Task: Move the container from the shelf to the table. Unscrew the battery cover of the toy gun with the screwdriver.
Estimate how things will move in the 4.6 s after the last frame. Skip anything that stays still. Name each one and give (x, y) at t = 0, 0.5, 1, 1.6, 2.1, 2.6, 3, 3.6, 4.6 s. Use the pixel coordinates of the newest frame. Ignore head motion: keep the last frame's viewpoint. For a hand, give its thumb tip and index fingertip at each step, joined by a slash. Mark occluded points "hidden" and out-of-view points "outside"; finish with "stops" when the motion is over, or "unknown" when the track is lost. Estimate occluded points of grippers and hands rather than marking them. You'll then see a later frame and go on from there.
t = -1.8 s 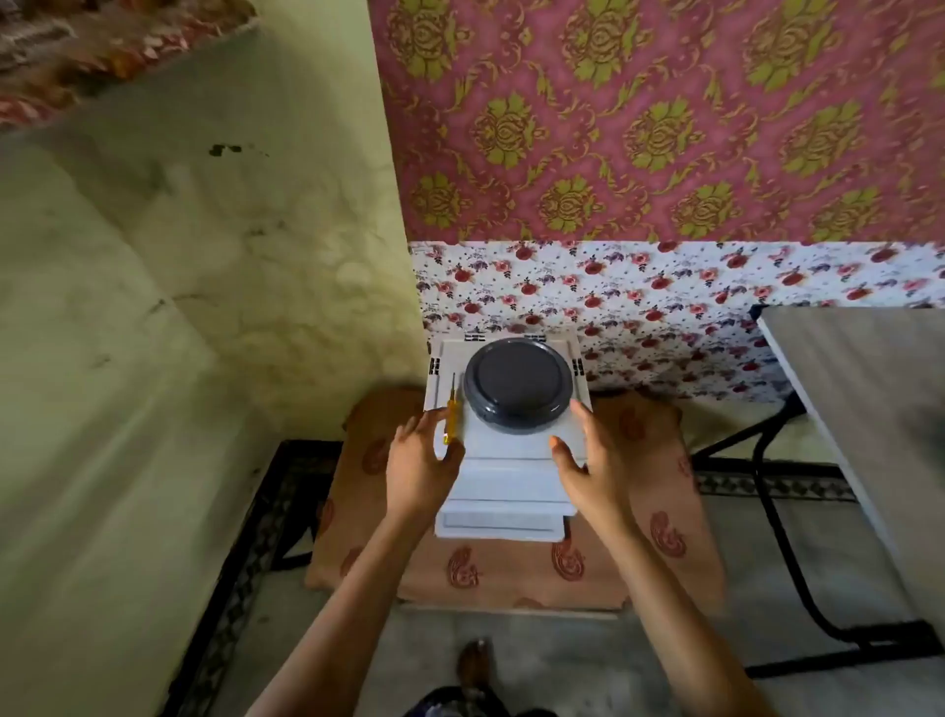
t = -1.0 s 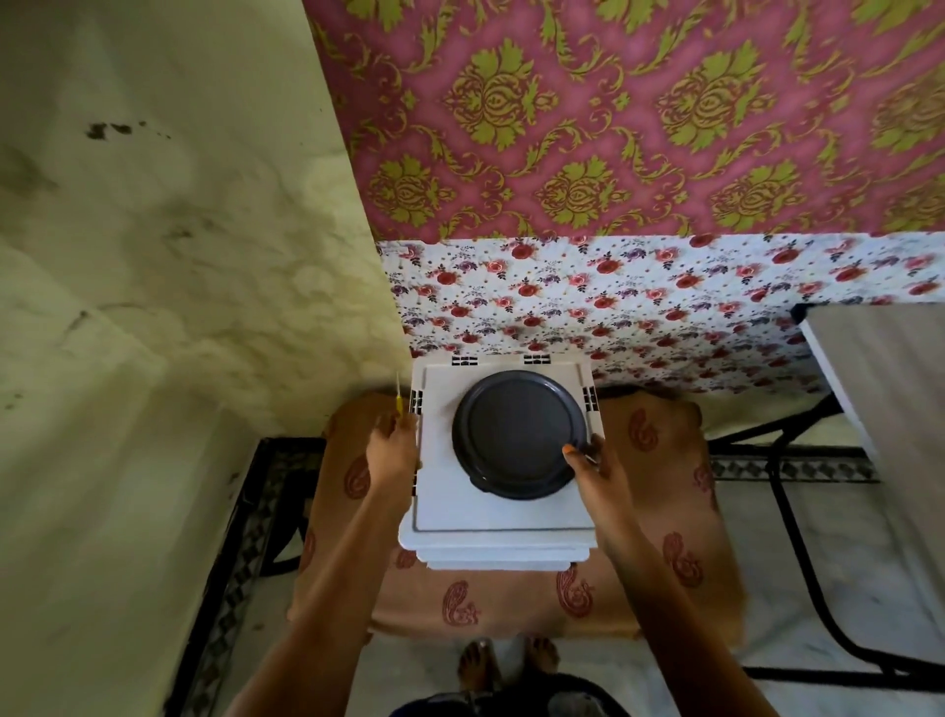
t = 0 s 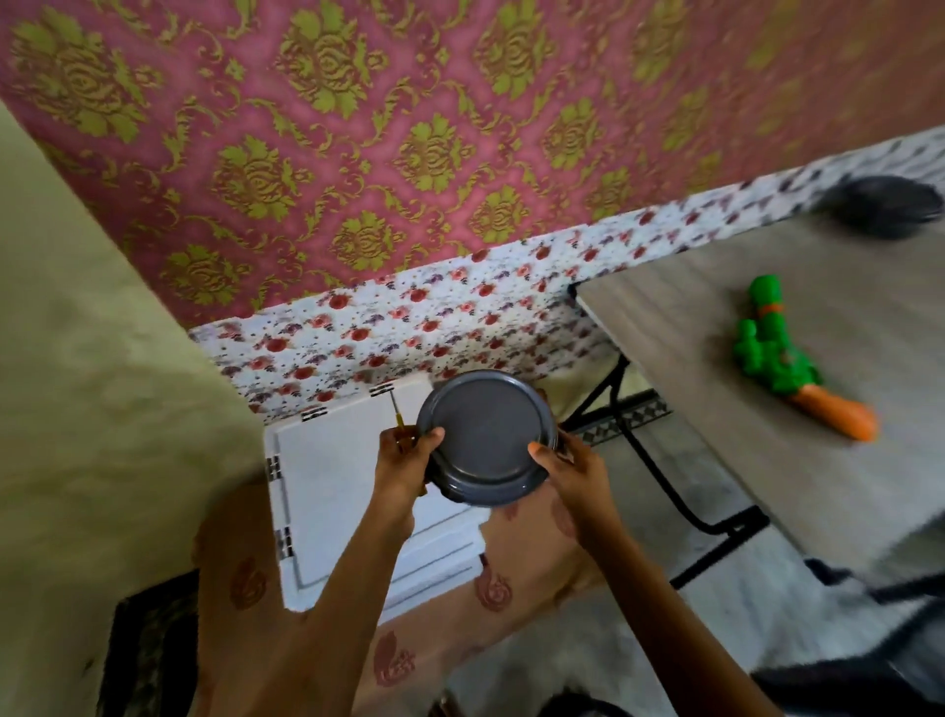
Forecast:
small round dark grey lidded container: (487, 438) (699, 435) (789, 400) (772, 352) (834, 318) (913, 292) (894, 244) (829, 225) (834, 238)
small yellow screwdriver: (400, 421) (602, 420) (701, 381) (703, 343) (791, 328) (866, 295) (860, 243) (802, 227) (891, 309)
left hand: (438, 425)/(422, 431) (651, 428)/(620, 428) (741, 389)/(714, 393) (739, 343)/(711, 353) (813, 320)/(797, 331) (888, 289)/(876, 295) (872, 249)/(877, 249) (805, 228)/(814, 231) (891, 322)/(901, 316)
right hand: (525, 437)/(533, 416) (752, 444)/(743, 434) (835, 409)/(830, 398) (817, 353)/(806, 345) (872, 306)/(858, 306) outside/(943, 285) (933, 238)/(916, 239) (859, 227)/(849, 229) (935, 306)/(924, 289)

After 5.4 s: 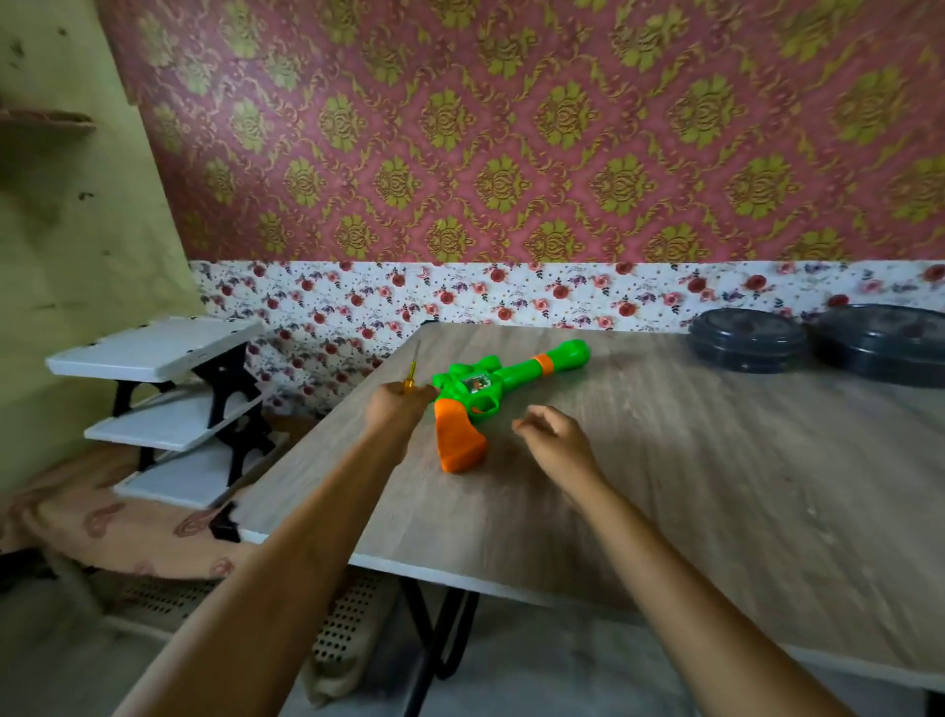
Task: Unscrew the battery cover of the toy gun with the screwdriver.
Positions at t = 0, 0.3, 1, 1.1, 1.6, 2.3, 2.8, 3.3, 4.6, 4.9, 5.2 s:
small yellow screwdriver: (411, 378) (427, 383) (566, 372) (593, 369) (585, 364) (587, 373) (574, 389) (569, 374) (628, 409) (626, 416) (639, 417)
green and orange toy gun: (478, 384) (480, 383) (647, 367) (676, 367) (679, 358) stops
left hand: (436, 385)/(424, 399) (457, 381)/(438, 402) (610, 389)/(598, 379) (638, 391)/(623, 375) (572, 379)/(574, 352) (648, 416)/(621, 373) (594, 417)/(579, 352) (596, 370)/(598, 366) (613, 398)/(610, 355) (627, 404)/(617, 383) (621, 410)/(632, 389)
right hand: (511, 419)/(520, 407) (492, 393)/(494, 398) (642, 399)/(628, 395) (663, 390)/(647, 386) (664, 380)/(655, 375) (636, 408)/(644, 380) (641, 408)/(646, 382) (647, 409)/(650, 391) stops

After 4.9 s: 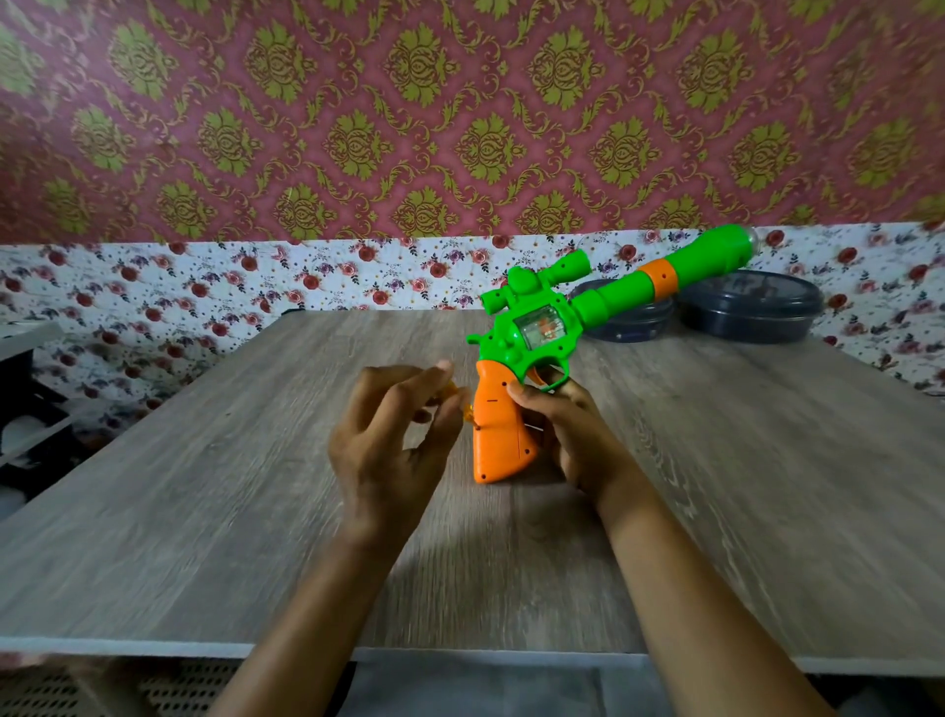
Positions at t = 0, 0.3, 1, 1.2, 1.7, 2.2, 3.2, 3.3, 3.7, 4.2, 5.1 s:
left hand: (456, 384)/(439, 359) (446, 393)/(455, 364) (478, 394)/(457, 370) (469, 387)/(447, 374) (442, 378)/(451, 345) (456, 382)/(433, 360) (437, 381)/(443, 343) (435, 379)/(433, 344) (431, 380)/(415, 379) (467, 385)/(432, 370) (439, 384)/(440, 348)
right hand: (506, 389)/(502, 368) (508, 389)/(504, 369) (514, 384)/(514, 363) (515, 384)/(515, 365) (509, 387)/(507, 364) (506, 388)/(504, 366) (507, 387)/(503, 365) (507, 387)/(505, 364) (506, 386)/(504, 364) (505, 387)/(501, 366) (493, 415)/(496, 364)

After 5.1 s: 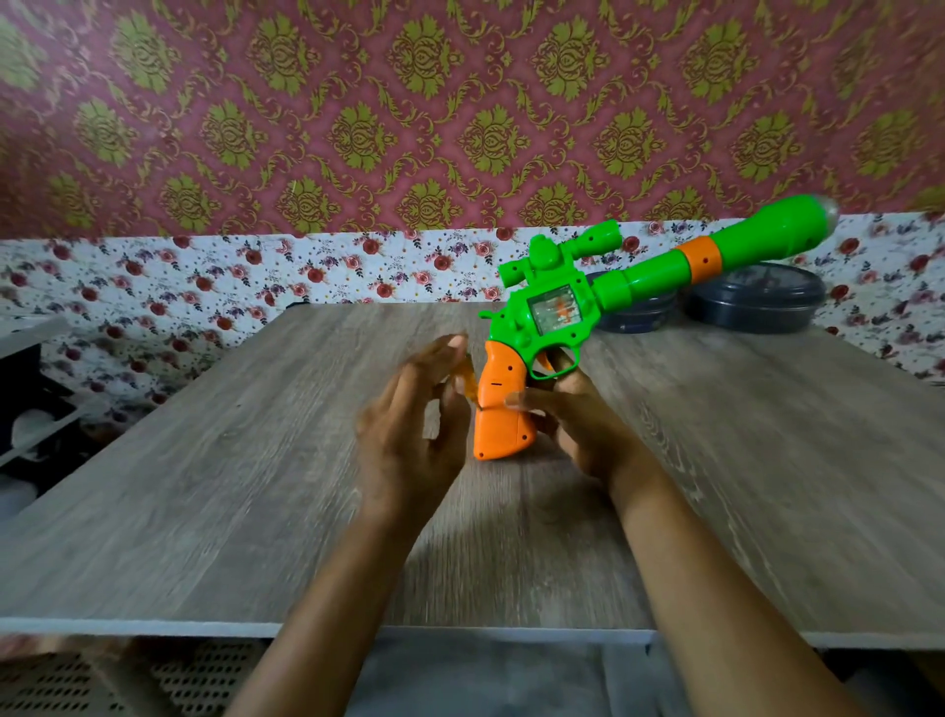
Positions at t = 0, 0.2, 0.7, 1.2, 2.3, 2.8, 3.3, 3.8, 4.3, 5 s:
green and orange toy gun: (554, 310) (556, 309) (531, 301) (537, 303) (534, 304) (537, 304) (537, 305) (543, 305) (544, 306) (535, 308)
left hand: (453, 372)/(454, 336) (472, 369)/(457, 345) (480, 384)/(470, 364) (497, 390)/(448, 370) (481, 371)/(454, 358) (480, 372)/(453, 356) (450, 368)/(453, 333) (455, 367)/(455, 352) (467, 385)/(472, 367) (481, 377)/(440, 360)
right hand: (502, 404)/(504, 354) (505, 402)/(503, 355) (508, 394)/(515, 350) (510, 394)/(519, 349) (506, 391)/(519, 349) (509, 392)/(518, 353) (510, 390)/(521, 353) (511, 389)/(523, 351) (512, 390)/(524, 353) (508, 394)/(516, 355)

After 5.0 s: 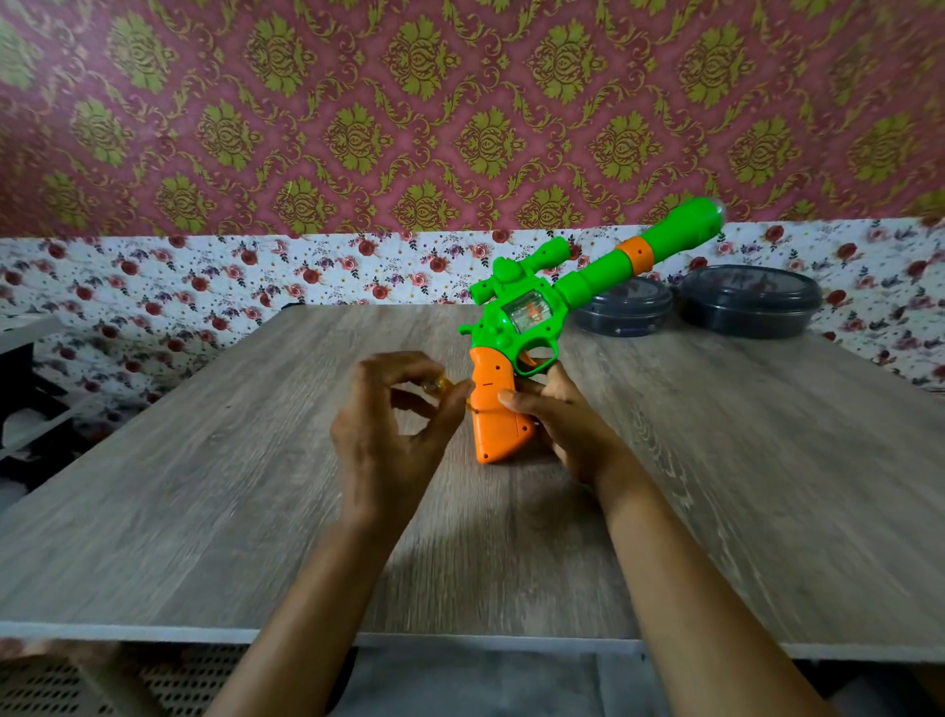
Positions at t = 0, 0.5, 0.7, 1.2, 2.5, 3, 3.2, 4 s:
small yellow screwdriver: (444, 389) (460, 378) (461, 378) (448, 389) (450, 376) (437, 392) (442, 374) (449, 379)
left hand: (467, 380)/(425, 362) (435, 374)/(448, 327) (441, 370)/(444, 327) (457, 376)/(423, 382) (428, 365)/(439, 321) (474, 382)/(427, 371) (456, 368)/(442, 340) (469, 379)/(451, 344)

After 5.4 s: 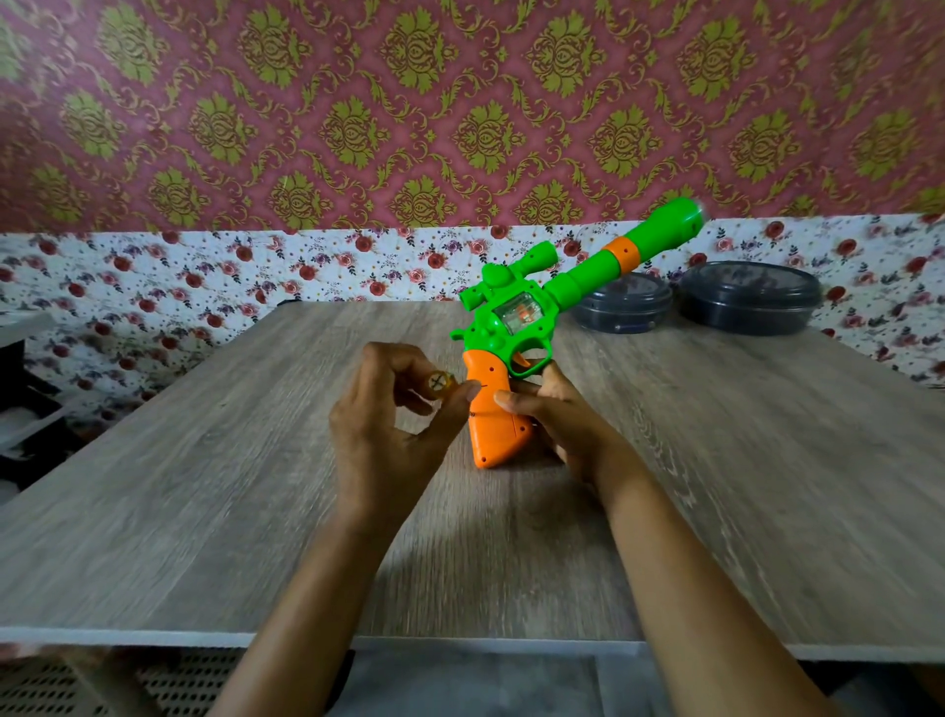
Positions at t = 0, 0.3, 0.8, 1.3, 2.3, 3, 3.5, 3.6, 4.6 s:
small yellow screwdriver: (442, 386) (436, 380) (448, 381) (442, 384) (443, 377) (372, 401) (408, 383) stops
green and orange toy gun: (518, 312) (518, 312) (517, 313) (518, 314) (519, 312) (531, 308) (450, 283) (419, 293) (347, 349)
left hand: (472, 380)/(430, 370) (453, 369)/(426, 342) (437, 360)/(419, 331) (449, 366)/(422, 351) (435, 357)/(419, 339) (390, 408)/(378, 402) (435, 380)/(447, 383) (437, 383)/(449, 380) (430, 379)/(448, 375)
right hand: (493, 397)/(505, 358) (493, 397)/(505, 358) (494, 398)/(504, 361) (493, 396)/(505, 358) (494, 395)/(508, 357) (495, 395)/(511, 361) (453, 374)/(464, 340) (453, 374)/(456, 325) (435, 375)/(405, 313)

